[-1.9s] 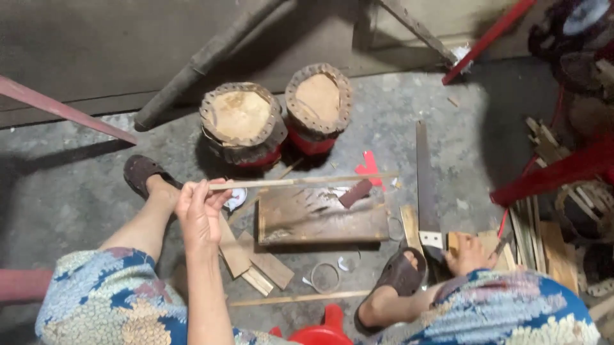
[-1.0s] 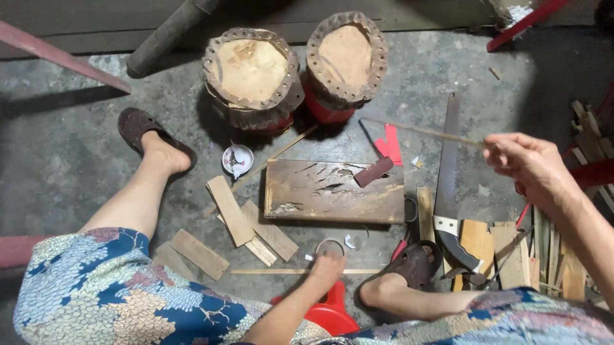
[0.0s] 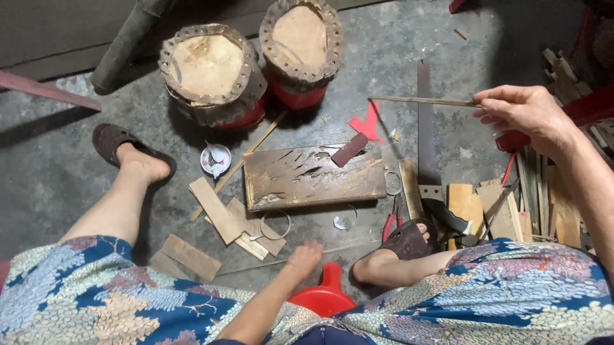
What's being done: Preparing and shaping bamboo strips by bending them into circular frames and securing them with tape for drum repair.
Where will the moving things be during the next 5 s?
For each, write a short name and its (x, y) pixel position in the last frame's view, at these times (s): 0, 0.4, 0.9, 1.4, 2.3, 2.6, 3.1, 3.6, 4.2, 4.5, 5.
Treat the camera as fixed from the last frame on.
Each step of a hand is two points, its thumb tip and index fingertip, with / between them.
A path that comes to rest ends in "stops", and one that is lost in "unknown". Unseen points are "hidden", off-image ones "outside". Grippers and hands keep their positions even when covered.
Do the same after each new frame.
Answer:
dark narrow bamboo stick: (432, 102) (407, 105) (394, 104) stops
pale flexible bamboo strip: (293, 260) (315, 195) (358, 142) (331, 115) (392, 104) (428, 135) (391, 189) (356, 205) (350, 206) (350, 204) (364, 188)
left hand: (306, 257)/(317, 246) (299, 218)/(301, 222) (293, 132)/(287, 132) (234, 117)/(228, 90) (176, 158)/(254, 190) (265, 168)/(294, 215) (355, 200)/(312, 241) (341, 230)/(312, 240) (366, 224)/(319, 223) (364, 222)/(322, 220) (360, 201)/(351, 223)
right hand: (484, 103)/(477, 101) (452, 144)/(449, 132) (435, 194)/(400, 140) (469, 133)/(455, 148) (548, 73)/(508, 59) (545, 96)/(526, 147) (398, 177)/(387, 216) (360, 203)/(383, 228) (354, 212)/(376, 228) (357, 211)/(387, 224) (367, 198)/(398, 215)

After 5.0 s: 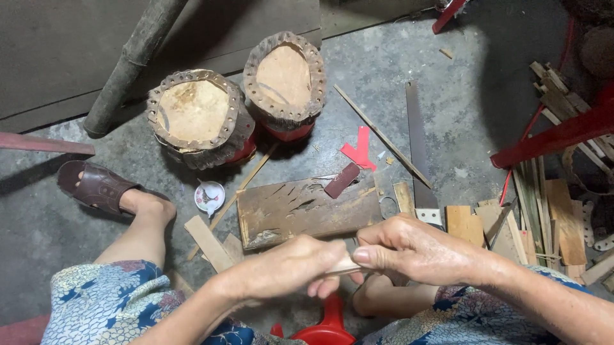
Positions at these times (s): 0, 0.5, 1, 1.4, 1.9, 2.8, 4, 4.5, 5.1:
pale flexible bamboo strip: (342, 267) (354, 268) (360, 264) (360, 264) (358, 262) (334, 238) (328, 234) (327, 240) (344, 246)
left hand: (346, 263)/(338, 283) (354, 269)/(358, 291) (356, 263)/(350, 296) (356, 266)/(367, 288) (355, 265)/(363, 288) (301, 250)/(305, 268) (301, 250)/(316, 267) (290, 259)/(311, 273) (312, 265)/(320, 282)
right hand: (354, 255)/(387, 268) (355, 259)/(390, 268) (360, 254)/(392, 266) (362, 255)/(396, 264) (361, 254)/(397, 261) (341, 224)/(341, 154) (322, 273)/(315, 205) (324, 264)/(329, 201) (355, 289)/(329, 206)

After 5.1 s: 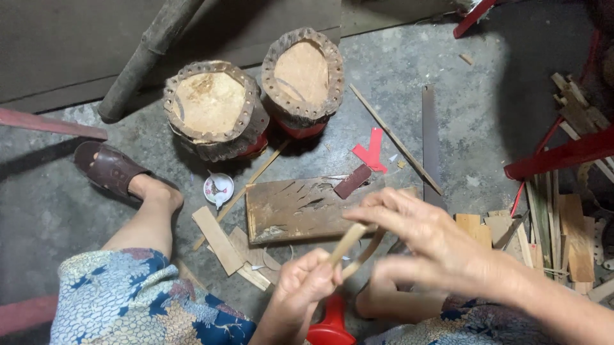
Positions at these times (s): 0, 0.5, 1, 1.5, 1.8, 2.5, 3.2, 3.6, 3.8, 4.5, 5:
pale flexible bamboo strip: (357, 247) (341, 251) (356, 268) (358, 275) (360, 275) (350, 246) (327, 230) (320, 264) (318, 300) (330, 331) (322, 314)
left hand: (324, 264)/(330, 282) (267, 237)/(314, 274) (313, 235)/(333, 251) (338, 249)/(335, 290) (344, 255)/(333, 287) (350, 234)/(328, 263) (311, 218)/(313, 225) (311, 261)/(311, 271) (316, 281)/(322, 302) (333, 325)/(337, 337) (327, 299)/(323, 319)
right hand: (367, 291)/(345, 206) (384, 218)/(408, 235) (364, 243)/(407, 252) (363, 249)/(407, 258) (362, 246)/(406, 255) (358, 234)/(375, 255) (319, 206)/(333, 231) (320, 251)/(341, 273) (312, 287)/(329, 309) (326, 321)/(338, 336) (318, 311)/(327, 327)

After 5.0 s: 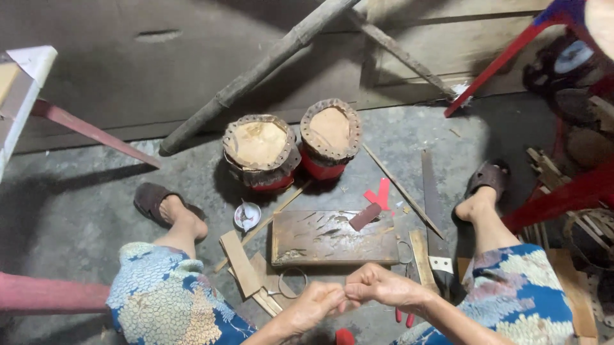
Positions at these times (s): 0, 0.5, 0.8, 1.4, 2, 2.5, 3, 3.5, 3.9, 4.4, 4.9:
pale flexible bamboo strip: (343, 299) (330, 210) (321, 213) (300, 200) (313, 201) (317, 254) (318, 278) (313, 285) (329, 252) (332, 247) (248, 228)
left hand: (347, 289)/(342, 309) (309, 205)/(311, 225) (295, 204)/(297, 221) (317, 223)/(312, 239) (323, 225)/(312, 244) (322, 288)/(316, 297) (324, 307)/(312, 323) (329, 317)/(312, 331) (322, 272)/(317, 285) (332, 280)/(316, 291) (241, 260)/(256, 270)
right hand: (342, 289)/(348, 308) (347, 203)/(340, 181) (343, 206)/(332, 189) (337, 229)/(324, 195) (335, 223)/(334, 231) (339, 279)/(344, 293) (332, 306)/(346, 319) (320, 331)/(344, 335) (352, 280)/(351, 287) (351, 267)/(348, 269) (277, 232)/(265, 214)

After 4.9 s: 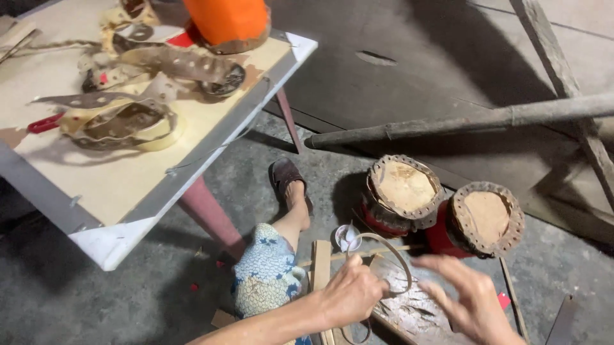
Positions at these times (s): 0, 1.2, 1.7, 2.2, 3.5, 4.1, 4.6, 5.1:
pale flexible bamboo strip: (378, 265) hidden (369, 230) (370, 217) (457, 262) (470, 270) (468, 268) (434, 247)
roll of clear tape: (152, 129) (184, 124) (236, 141) (482, 175) (498, 331) (508, 316) (504, 316) (477, 332)
curled perforated hide strip: (115, 125) (135, 117) (143, 126) (143, 126) hidden hidden hidden hidden
right hand: (411, 290)/(406, 265) (209, 126)/(196, 113) (216, 101)/(223, 117) (520, 180)/(492, 161) (475, 314)/(486, 292) (476, 322)/(485, 312) (479, 321)/(480, 317) (506, 300)/(484, 278)

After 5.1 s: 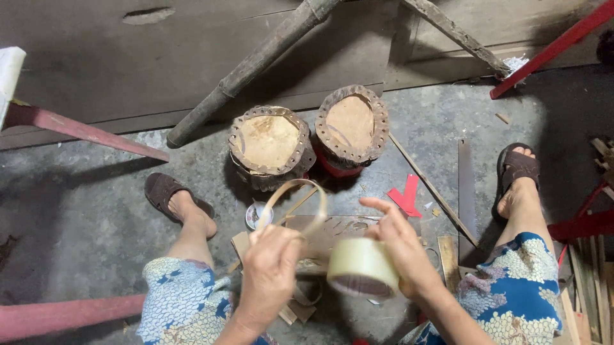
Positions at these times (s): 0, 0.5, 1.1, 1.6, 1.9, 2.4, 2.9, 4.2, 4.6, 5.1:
pale flexible bamboo strip: (293, 211) (336, 237) (334, 237) (309, 233) (308, 232) (316, 231) (295, 223) (329, 231) (325, 227) (344, 245)
roll of clear tape: (363, 268) (372, 242) (352, 245) (325, 235) (329, 238) (334, 243) (354, 227) (353, 226) (354, 228) (368, 263)
left hand: (301, 243)/(306, 254) (327, 263)/(334, 280) (331, 260)/(341, 272) (314, 258)/(326, 264) (317, 259)/(326, 261) (323, 262)/(330, 259) (311, 246)/(321, 253) (351, 252)/(353, 260) (355, 255)/(354, 254) (354, 262)/(357, 270)
right hand: (376, 219)/(360, 203) (382, 209)/(373, 195) (364, 218)/(356, 210) (336, 249)/(340, 235) (346, 245)/(349, 255) (367, 233)/(371, 237) (365, 234)/(366, 237) (357, 258)/(352, 248) (375, 260)/(351, 251) (365, 265)/(365, 234)

